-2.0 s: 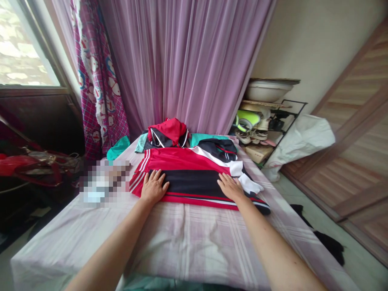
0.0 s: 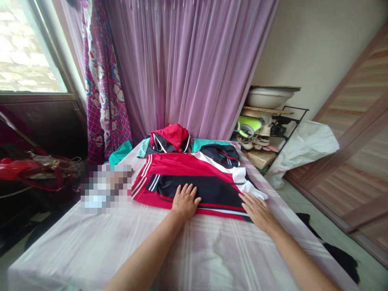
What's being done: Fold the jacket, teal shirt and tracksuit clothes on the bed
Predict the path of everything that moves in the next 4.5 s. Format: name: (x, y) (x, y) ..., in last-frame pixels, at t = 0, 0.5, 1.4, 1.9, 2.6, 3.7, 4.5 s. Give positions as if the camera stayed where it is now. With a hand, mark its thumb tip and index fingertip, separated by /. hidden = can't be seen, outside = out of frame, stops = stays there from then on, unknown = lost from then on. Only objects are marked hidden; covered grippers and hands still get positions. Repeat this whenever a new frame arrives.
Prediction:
left hand: (201, 197)/(199, 188) (166, 188)/(164, 177) (164, 187)/(163, 180) stops
right hand: (245, 205)/(238, 195) (230, 194)/(227, 187) (225, 190)/(223, 183) (225, 190)/(223, 183) (225, 190)/(223, 183) (226, 190)/(223, 184) (213, 182)/(213, 175)

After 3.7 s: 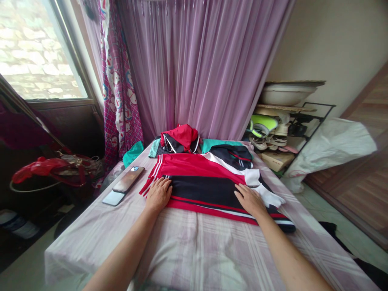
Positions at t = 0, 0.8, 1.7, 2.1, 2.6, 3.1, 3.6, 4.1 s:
left hand: (171, 186)/(172, 181) (172, 186)/(174, 181) (172, 187)/(173, 181) (196, 187)/(195, 180) (193, 189)/(191, 180) (178, 168)/(178, 167) (171, 155)/(172, 152) (169, 156)/(169, 156)
right hand: (237, 192)/(234, 185) (224, 184)/(224, 176) (227, 187)/(225, 181) unknown

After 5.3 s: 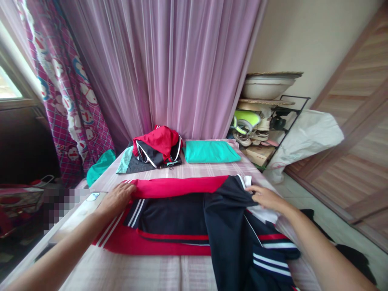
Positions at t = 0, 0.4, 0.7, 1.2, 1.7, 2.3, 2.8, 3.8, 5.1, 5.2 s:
right hand: (253, 195)/(243, 188) (242, 175)/(240, 176) (232, 183)/(228, 175) (234, 173)/(234, 168) (210, 198)/(207, 189) (218, 213)/(220, 216) (214, 178)/(217, 173) (249, 182)/(248, 189) (252, 216)/(256, 216) (246, 210)/(245, 207)

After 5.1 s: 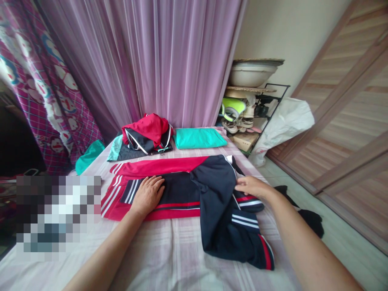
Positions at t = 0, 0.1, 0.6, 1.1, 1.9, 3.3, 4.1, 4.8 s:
left hand: (164, 187)/(165, 180) (164, 187)/(165, 181) (163, 188)/(166, 183) (116, 170)/(119, 162) (119, 176)/(122, 177) (125, 168)/(119, 168) (153, 174)/(149, 166) (149, 172)/(146, 167)
right hand: (232, 188)/(235, 189) (227, 184)/(227, 182) (244, 177)/(246, 181) (205, 170)/(201, 166) (211, 168)/(205, 168) (190, 148)/(192, 145) (181, 159)/(182, 152) (208, 159)/(211, 155)

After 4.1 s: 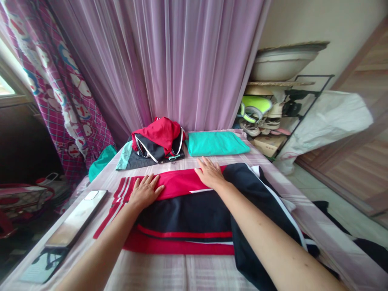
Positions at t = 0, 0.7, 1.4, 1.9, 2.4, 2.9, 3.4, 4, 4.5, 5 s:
left hand: (163, 186)/(159, 176) (159, 184)/(156, 177) (192, 177)/(188, 170) (174, 181)/(167, 174) (152, 182)/(148, 179) stops
right hand: (196, 170)/(197, 161) (228, 169)/(231, 164) (199, 181)/(200, 173) (202, 181)/(200, 173) (202, 181)/(201, 173) (182, 182)/(183, 173) (228, 169)/(232, 164) (188, 174)/(190, 165) (183, 180)/(185, 172) (223, 171)/(226, 166)

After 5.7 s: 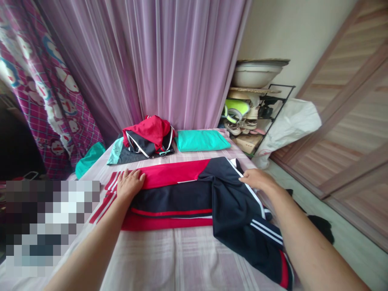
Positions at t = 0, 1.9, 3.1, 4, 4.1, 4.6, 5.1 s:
left hand: (144, 175)/(141, 171) (116, 179)/(115, 179) unknown
right hand: (238, 178)/(243, 182) (212, 174)/(210, 177) (218, 161)/(217, 163) (201, 168)/(200, 163) (211, 165)/(208, 160) (223, 166)/(218, 167) (226, 165)/(220, 166)

